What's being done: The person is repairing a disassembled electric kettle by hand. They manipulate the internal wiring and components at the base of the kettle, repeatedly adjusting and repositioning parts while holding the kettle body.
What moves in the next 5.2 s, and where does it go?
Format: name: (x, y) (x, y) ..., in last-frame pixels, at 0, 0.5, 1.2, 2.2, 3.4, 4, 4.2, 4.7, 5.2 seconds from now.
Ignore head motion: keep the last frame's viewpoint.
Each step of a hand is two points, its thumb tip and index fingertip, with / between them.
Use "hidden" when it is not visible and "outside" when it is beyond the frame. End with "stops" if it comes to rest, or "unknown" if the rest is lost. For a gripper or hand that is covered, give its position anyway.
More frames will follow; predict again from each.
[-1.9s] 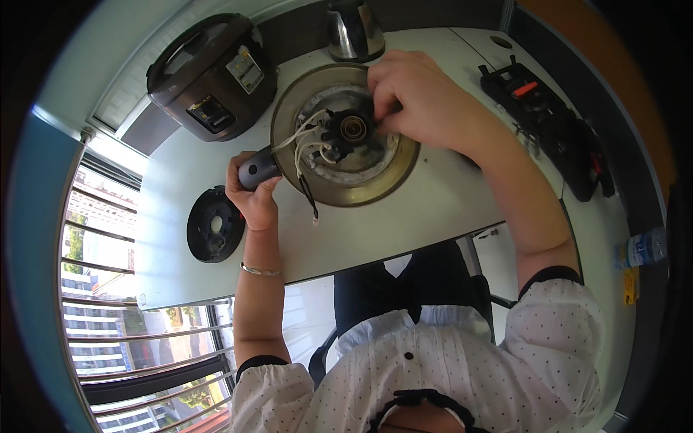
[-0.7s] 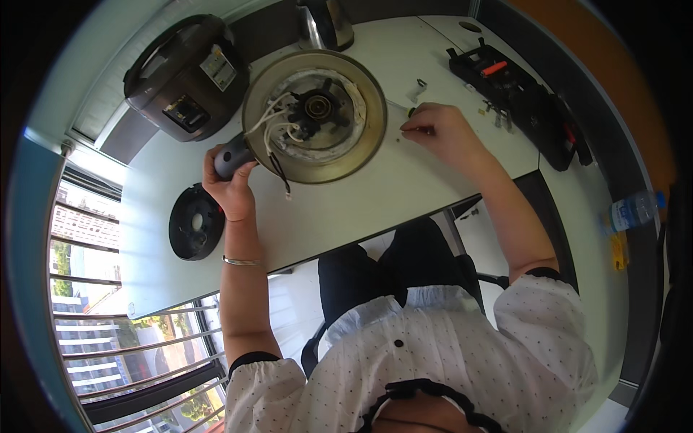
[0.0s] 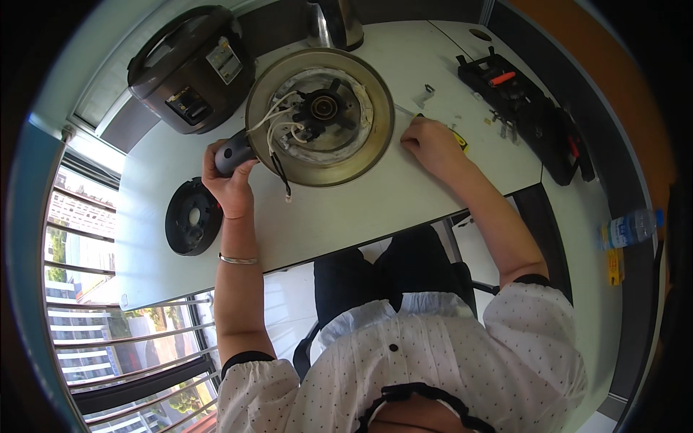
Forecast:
disassembled steel electric kettle: (318, 118) (322, 118) (324, 118) (318, 117) (300, 104) (290, 105) (285, 105) (295, 96) (291, 100)
small metal nut: hidden hidden (355, 101) (348, 99) (328, 87) hidden hidden hidden (320, 82)
left hand: (258, 156)/(231, 145) (260, 156)/(233, 145) (266, 158)/(236, 146) (259, 158)/(232, 144) (233, 144)/(207, 119) (284, 162)/(242, 114) (329, 169)/(287, 96) (324, 146)/(301, 83) (331, 142)/(293, 89)
right hand: (408, 144)/(405, 143) (412, 132)/(412, 131) (359, 104)/(362, 97) (355, 105)/(353, 98) (331, 86)/(332, 80) (325, 87)/(325, 84) (317, 87)/(319, 84) (330, 78)/(326, 73) (328, 82)/(322, 76)

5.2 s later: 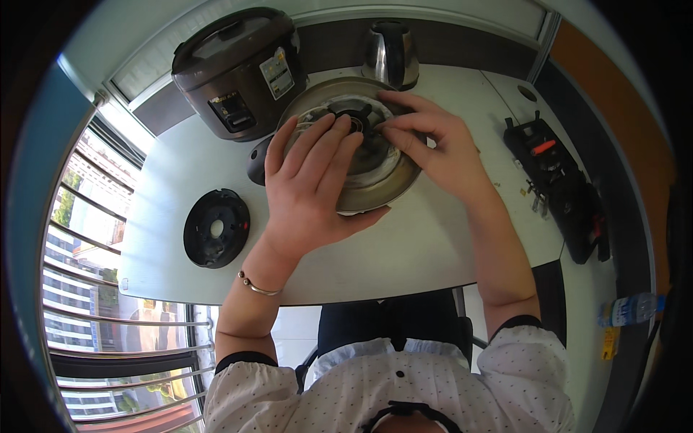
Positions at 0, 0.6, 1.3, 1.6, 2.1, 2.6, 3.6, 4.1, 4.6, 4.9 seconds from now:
right hand: (389, 134)/(384, 125) (391, 139)/(384, 124) (399, 137)/(396, 126) (399, 136)/(395, 126) (395, 138)/(394, 129) (394, 136)/(393, 130) (402, 136)/(395, 128) (403, 138)/(398, 132) (412, 141)/(392, 132) (412, 144)/(391, 134)

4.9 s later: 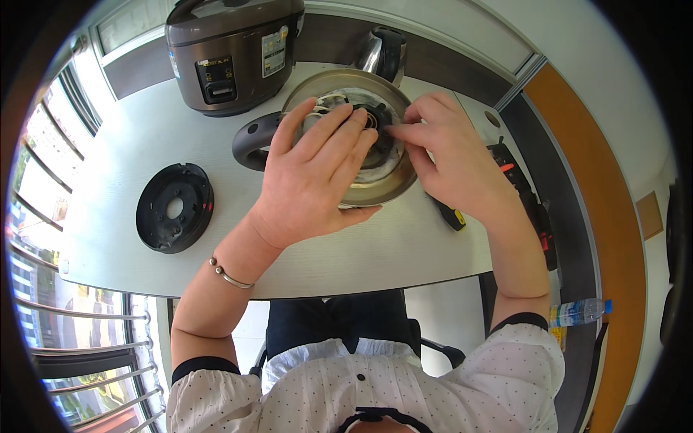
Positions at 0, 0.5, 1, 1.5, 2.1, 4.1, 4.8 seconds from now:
right hand: (411, 146)/(393, 133) (403, 142)/(399, 134) (399, 137)/(401, 134) (400, 138)/(402, 132) (401, 138)/(400, 131) (409, 147)/(397, 139) (408, 143)/(399, 137)

